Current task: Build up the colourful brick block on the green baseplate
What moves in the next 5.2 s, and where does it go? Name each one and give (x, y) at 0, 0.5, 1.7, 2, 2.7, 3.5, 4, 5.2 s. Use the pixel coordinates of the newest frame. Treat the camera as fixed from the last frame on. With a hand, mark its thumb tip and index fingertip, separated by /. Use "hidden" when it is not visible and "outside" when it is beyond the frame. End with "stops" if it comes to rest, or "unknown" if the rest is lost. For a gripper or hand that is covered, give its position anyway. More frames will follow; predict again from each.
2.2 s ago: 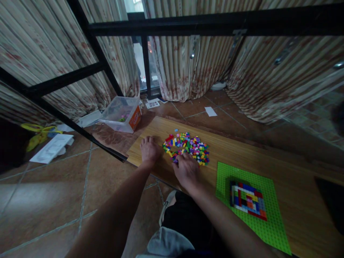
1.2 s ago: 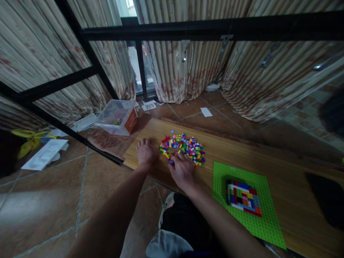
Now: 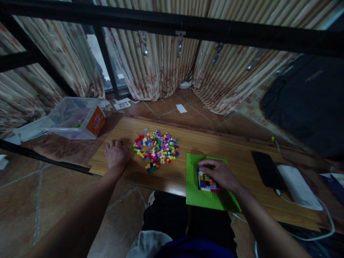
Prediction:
left hand: (123, 147)/(122, 143) (123, 146)/(122, 142) (123, 146)/(121, 142) (123, 145)/(120, 141) (122, 145)/(120, 141) (123, 147)/(124, 142) (157, 153)/(158, 147) (189, 197)/(191, 198)
right hand: (200, 169)/(198, 166) (203, 167)/(200, 169) (225, 169)/(224, 161) (207, 196)/(212, 171) (217, 147)/(218, 136) (188, 157)/(190, 148) (191, 157)/(192, 154) (187, 205)/(181, 191)

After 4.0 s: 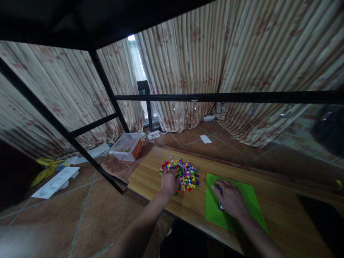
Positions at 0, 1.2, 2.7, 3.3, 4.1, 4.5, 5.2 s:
white brick: hidden (209, 233) (204, 226) (187, 178) (199, 190) (215, 202) (224, 185)
orange and green brick piece: hidden (203, 229) (199, 225) (173, 178) hidden hidden hidden
left hand: (179, 178)/(180, 172) (206, 224)/(209, 228) (207, 230)/(203, 231) (173, 172)/(174, 173) (174, 167)/(176, 166) (181, 173)/(184, 170) (219, 189)/(219, 180)
right hand: (212, 187)/(214, 185) (206, 237)/(200, 219) (201, 237)/(200, 236) (186, 178)/(185, 176) (201, 193)/(198, 196) (218, 206)/(215, 205) (227, 186)/(222, 185)

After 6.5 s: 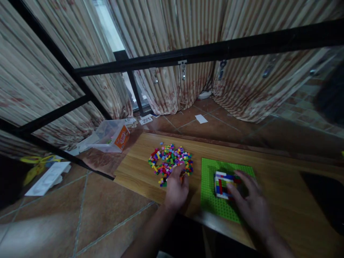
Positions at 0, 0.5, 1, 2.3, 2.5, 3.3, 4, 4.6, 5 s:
small lime green brick: hidden hidden (172, 161) (216, 171) stops
left hand: (185, 175)/(187, 166) (170, 164)/(172, 159) (173, 164)/(174, 161) (213, 174)/(214, 165) (213, 174)/(215, 165) (213, 166)/(217, 167) (213, 166)/(216, 169) (183, 168)/(185, 166) (141, 164)/(141, 159)
right hand: (230, 186)/(233, 172) (218, 182)/(225, 169) (230, 179)/(232, 169) (233, 178)/(231, 170) (231, 177)/(232, 170) (223, 170)/(222, 172) (220, 169)/(221, 171) (243, 175)/(240, 175) (191, 170)/(188, 169)

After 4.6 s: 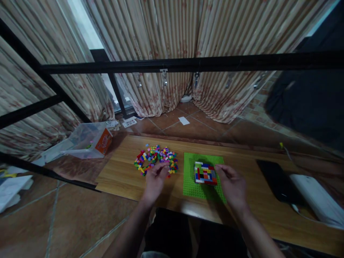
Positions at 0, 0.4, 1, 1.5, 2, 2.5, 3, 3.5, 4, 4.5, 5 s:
dark green brick: hidden hidden hidden (164, 159) (217, 171) (174, 180) (172, 176) stops
small pink brick: hidden hidden hidden hidden hidden hidden hidden (167, 161) (209, 164) (205, 164) (205, 164)
left hand: (169, 167)/(171, 165) (127, 168)/(126, 163) (129, 165)/(131, 162) stops
right hand: (217, 167)/(215, 167) (176, 168)/(173, 167) (159, 159)/(159, 157) (164, 161)/(163, 161) (218, 174)/(219, 172) (174, 181)/(171, 181) (174, 167)/(171, 167) (169, 161)/(167, 162) (211, 166)/(209, 165) stops

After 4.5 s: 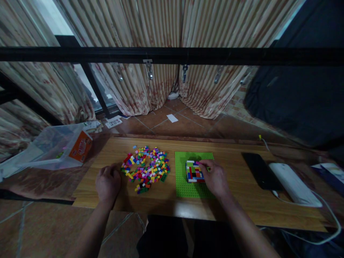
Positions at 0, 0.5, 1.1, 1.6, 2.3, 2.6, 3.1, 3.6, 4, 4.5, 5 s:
right hand: (202, 164)/(198, 164) (201, 162)/(200, 163) (194, 167)/(193, 165) (195, 168)/(196, 163) (195, 163)/(196, 160) (195, 163)/(195, 160) (193, 164)/(193, 162) (165, 168)/(163, 168) (154, 157)/(153, 156) (154, 160)/(152, 162) (143, 161)/(139, 161)

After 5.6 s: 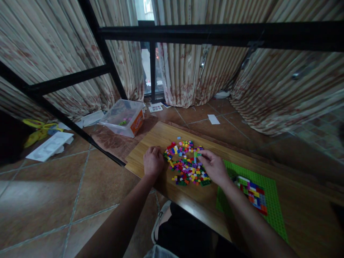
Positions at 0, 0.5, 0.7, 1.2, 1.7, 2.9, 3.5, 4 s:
lime green brick: (197, 155) (201, 158) (202, 167) (197, 192) (202, 198) (254, 179) (255, 182) (250, 179)
light blue brick: (195, 159) (196, 160) (196, 170) (194, 195) hidden (200, 184) (201, 187) (201, 187)
left hand: (159, 153)/(162, 151) (159, 150)/(160, 149) (185, 170)/(181, 158) (201, 198)/(198, 188) (203, 202)/(202, 203) (200, 187)/(198, 182) (199, 185)/(197, 179) (203, 189)/(203, 184)
right hand: (199, 157)/(196, 154) (207, 159)/(204, 156) (209, 169)/(204, 166) (212, 197)/(206, 193) (209, 201)/(202, 188) (257, 182)/(253, 178) (261, 181)/(252, 177) (253, 179)/(246, 178)

